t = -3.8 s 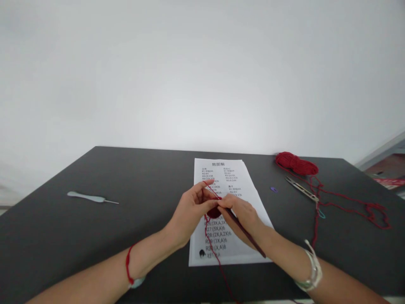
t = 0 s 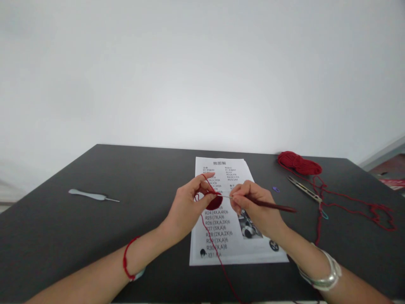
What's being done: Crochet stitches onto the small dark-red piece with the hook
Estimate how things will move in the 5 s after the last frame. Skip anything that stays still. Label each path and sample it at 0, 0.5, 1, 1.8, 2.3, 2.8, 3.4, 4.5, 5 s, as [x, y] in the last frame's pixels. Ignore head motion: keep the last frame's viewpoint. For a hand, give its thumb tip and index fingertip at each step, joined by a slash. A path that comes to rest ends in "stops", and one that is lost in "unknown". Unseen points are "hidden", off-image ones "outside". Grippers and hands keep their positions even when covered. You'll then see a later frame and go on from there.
small dark-red crochet piece: [215, 202] [218, 210] [213, 205] [207, 208] [215, 205] [216, 206] [215, 204] [212, 201] [218, 212]
crochet hook with dark red-brown handle: [258, 203] [255, 219] [261, 209] [267, 208] [252, 197] [260, 200] [259, 224] [258, 215] [236, 232]
left hand: [215, 195]/[218, 184] [224, 200]/[221, 180] [220, 198]/[219, 178] [218, 206]/[224, 188] [222, 200]/[221, 184] [221, 198]/[219, 182] [218, 196]/[217, 183] [210, 194]/[216, 193] [226, 203]/[224, 183]
right hand: [231, 198]/[237, 205] [229, 203]/[231, 206] [232, 200]/[239, 203] [239, 207]/[247, 213] [236, 188]/[240, 197] [236, 193]/[242, 199] [231, 203]/[233, 212] [231, 201]/[235, 210] [222, 209]/[221, 217]

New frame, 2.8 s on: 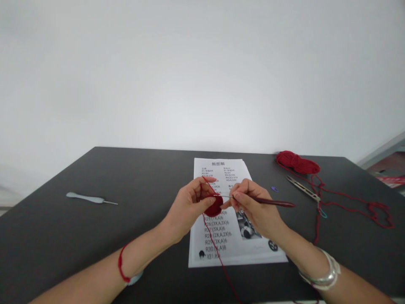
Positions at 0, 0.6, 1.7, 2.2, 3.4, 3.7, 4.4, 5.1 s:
small dark-red crochet piece: [213, 207] [213, 205] [210, 202] [215, 213] [203, 212] [213, 205] [212, 205] [215, 204]
crochet hook with dark red-brown handle: [256, 200] [256, 225] [255, 216] [233, 233] [255, 201] [249, 198] [255, 222] [250, 219]
left hand: [218, 199]/[217, 183] [216, 197]/[215, 184] [208, 195]/[213, 194] [223, 204]/[221, 184] [214, 209]/[222, 194] [220, 199]/[220, 185] [218, 197]/[215, 184] [216, 196]/[216, 184]
right hand: [233, 194]/[239, 199] [228, 204]/[230, 213] [228, 202]/[232, 210] [220, 210]/[219, 218] [235, 200]/[242, 204] [234, 190]/[235, 198] [228, 205]/[230, 213] [226, 199]/[229, 208]

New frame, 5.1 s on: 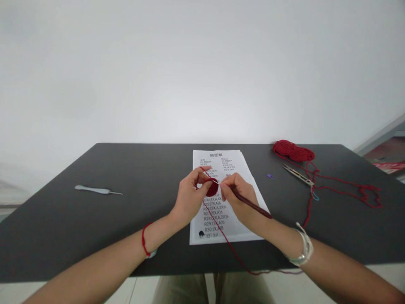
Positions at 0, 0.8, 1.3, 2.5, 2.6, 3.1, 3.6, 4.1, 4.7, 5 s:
crochet hook with dark red-brown handle: [243, 199] [242, 199] [237, 201] [242, 201] [247, 185] [235, 206] [250, 184] [247, 179] [246, 180] [247, 185]
right hand: [222, 184]/[225, 191] [222, 184]/[223, 192] [218, 186]/[219, 192] [222, 189]/[225, 193] [223, 183]/[228, 186] [219, 188]/[220, 192] [225, 183]/[231, 184] [229, 182]/[235, 183] [226, 179]/[232, 182] [224, 181]/[230, 184]

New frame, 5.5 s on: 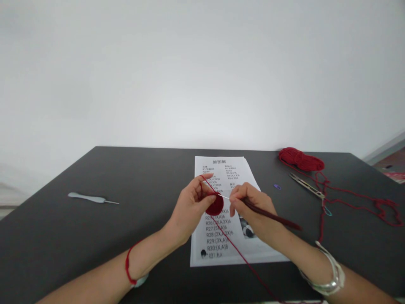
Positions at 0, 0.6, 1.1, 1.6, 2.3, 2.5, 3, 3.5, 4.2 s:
small dark-red crochet piece: [215, 205] [217, 208] [216, 207] [215, 206] [216, 207] [222, 214] [226, 217] [227, 217] [218, 209]
crochet hook with dark red-brown handle: [259, 211] [251, 195] [253, 196] [257, 199] [264, 211] [251, 202] [251, 199] [250, 198] [270, 198]
left hand: [218, 195]/[214, 177] [220, 200]/[216, 179] [219, 198]/[212, 171] [219, 198]/[212, 173] [221, 199]/[216, 174] [228, 207]/[222, 179] [231, 209]/[225, 183] [234, 210]/[225, 181] [223, 201]/[217, 177]
right hand: [230, 199]/[235, 206] [234, 189]/[241, 197] [234, 190]/[241, 198] [234, 193]/[241, 199] [234, 193]/[234, 198] [226, 195]/[227, 204] [227, 192]/[231, 199] [227, 190]/[231, 198] [243, 183]/[240, 189]

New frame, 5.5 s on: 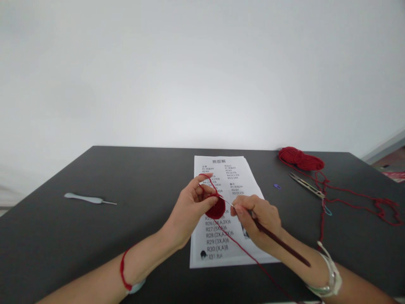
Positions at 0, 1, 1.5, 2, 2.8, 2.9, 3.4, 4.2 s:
small dark-red crochet piece: [216, 208] [216, 209] [215, 208] [215, 210] [219, 210] [218, 212] [218, 211] [218, 216]
crochet hook with dark red-brown handle: [266, 231] [265, 213] [245, 197] [257, 196] [253, 193] [248, 196] [247, 197] [246, 207]
left hand: [221, 198]/[214, 178] [221, 201]/[214, 179] [220, 201]/[214, 179] [219, 200]/[214, 176] [224, 204]/[219, 181] [224, 204]/[219, 181] [222, 202]/[212, 174] [226, 205]/[208, 171]
right hand: [234, 206]/[236, 220] [237, 193]/[239, 207] [232, 184]/[237, 197] [239, 183]/[243, 197] [237, 182]/[241, 196] [234, 184]/[238, 197] [235, 184]/[236, 196] [227, 198]/[230, 204]

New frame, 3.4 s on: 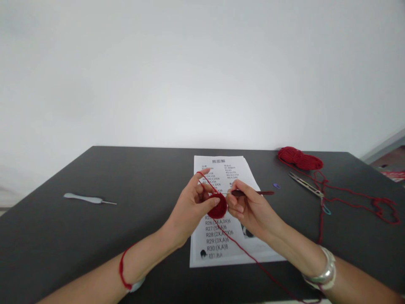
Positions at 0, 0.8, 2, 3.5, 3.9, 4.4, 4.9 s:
small dark-red crochet piece: [218, 207] [218, 212] [225, 210] [214, 206] [207, 201] [206, 204] [205, 211]
crochet hook with dark red-brown handle: [247, 193] [245, 202] [251, 202] [244, 224] [260, 212] [263, 210] [265, 208]
left hand: [222, 198]/[211, 171] [226, 201]/[208, 169] [230, 209]/[221, 172] [221, 196]/[218, 180] [218, 193]/[215, 178] [218, 199]/[217, 184] [217, 210]/[219, 196]
right hand: [235, 180]/[236, 192] [227, 194]/[230, 200] [228, 199]/[233, 200] [225, 208]/[221, 208] [232, 204]/[236, 204] [236, 207]/[240, 210] [242, 212]/[249, 210]

